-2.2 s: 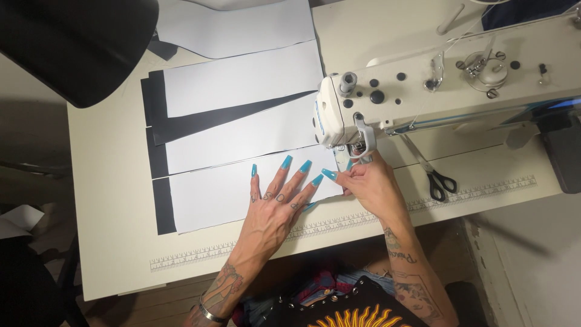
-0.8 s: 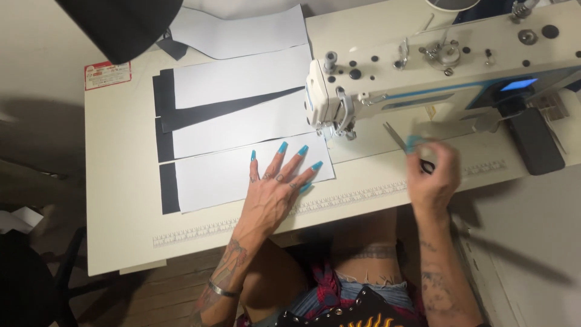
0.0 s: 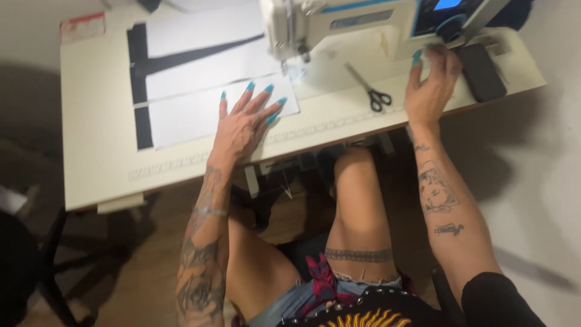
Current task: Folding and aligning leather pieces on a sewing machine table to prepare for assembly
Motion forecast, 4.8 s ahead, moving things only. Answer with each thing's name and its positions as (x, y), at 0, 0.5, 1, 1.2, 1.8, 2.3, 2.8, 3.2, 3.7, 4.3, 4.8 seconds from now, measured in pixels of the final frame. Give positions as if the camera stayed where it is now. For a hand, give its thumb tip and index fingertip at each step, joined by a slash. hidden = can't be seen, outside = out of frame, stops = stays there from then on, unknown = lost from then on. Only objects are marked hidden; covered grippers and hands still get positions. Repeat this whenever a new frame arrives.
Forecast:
white and black leather strip: (214, 113) (213, 112) (213, 110) (213, 110) (213, 107) (213, 105) (216, 107) (216, 107) (216, 104) (215, 99) (213, 94)
left hand: (271, 119)/(280, 102) (273, 119)/(281, 100) (272, 118)/(281, 100) (270, 119)/(281, 100) (273, 115)/(282, 96) (273, 115)/(283, 97) (271, 116)/(282, 98) (270, 116)/(282, 99) (271, 113)/(280, 96) (265, 108)/(278, 93) (263, 100)/(276, 86)
right hand: (421, 61)/(426, 50) (424, 59)/(426, 49) (423, 60)/(424, 49) (421, 59)/(424, 51) (420, 60)/(424, 49) (418, 72)/(419, 62) (417, 73)/(422, 59) (417, 70)/(425, 55) (419, 78)/(430, 50) stops

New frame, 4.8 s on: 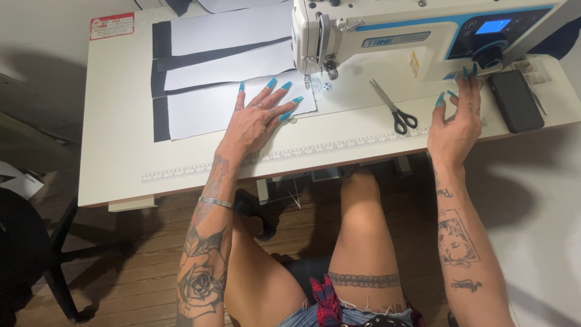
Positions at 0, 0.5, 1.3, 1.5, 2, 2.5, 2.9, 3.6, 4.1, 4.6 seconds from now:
white and black leather strip: (231, 106) (229, 100) (227, 88) (227, 91) (226, 88) (223, 82) (223, 80) (227, 80) (225, 76) (222, 75)
left hand: (282, 115)/(296, 102) (281, 110)/(294, 97) (278, 98)/(294, 86) (279, 100)/(293, 87) (274, 94)/(290, 83) (273, 87)/(289, 77) (273, 87)/(289, 77) (275, 87)/(291, 77) (280, 83)/(293, 70) (278, 85)/(288, 68)
right hand: (446, 103)/(461, 78) (446, 102)/(460, 78) (445, 102)/(461, 77) (443, 99)/(459, 78) (445, 100)/(459, 79) (446, 102)/(459, 78) (444, 103)/(447, 89) (445, 103)/(463, 78) (445, 99)/(469, 77) (441, 101)/(465, 81)

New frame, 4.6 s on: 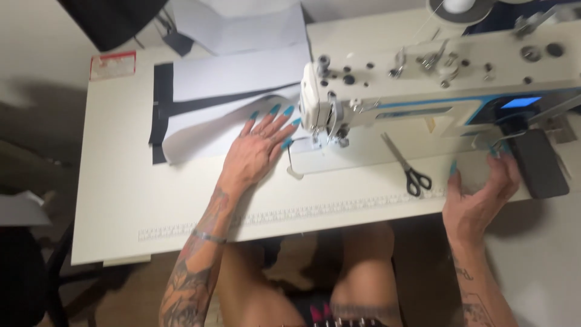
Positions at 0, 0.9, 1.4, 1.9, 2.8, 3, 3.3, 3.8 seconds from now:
white and black leather strip: (225, 133) (225, 169) (287, 198) (299, 196) (309, 247) (306, 254) (313, 252) (307, 246)
white and black leather strip: (220, 112) (220, 112) (213, 124) (204, 127) (195, 206) (193, 210) stops
white and black leather strip: (232, 76) (232, 76) (229, 82) (227, 85) (228, 125) (222, 132) stops
white and black leather strip: (238, 29) (238, 29) (249, 45) (249, 47) (251, 78) (245, 83) stops
black-handled scissors: (408, 169) (408, 169) (408, 169) (408, 169) (408, 169) (408, 169) (408, 169) (431, 168)
left hand: (284, 143)/(296, 123) (289, 154)/(293, 132) (334, 189)/(297, 170) (319, 161)/(295, 143) (312, 234)/(294, 241) (306, 242)/(283, 247) (316, 247)/(288, 254) (310, 229)/(298, 241)
right hand: (460, 171)/(488, 159) (410, 198)/(414, 186) (389, 209)/(390, 201) (392, 216)/(393, 204) (429, 202)/(436, 181) (441, 192)/(445, 168) (447, 190)/(445, 164) (444, 193)/(453, 176)

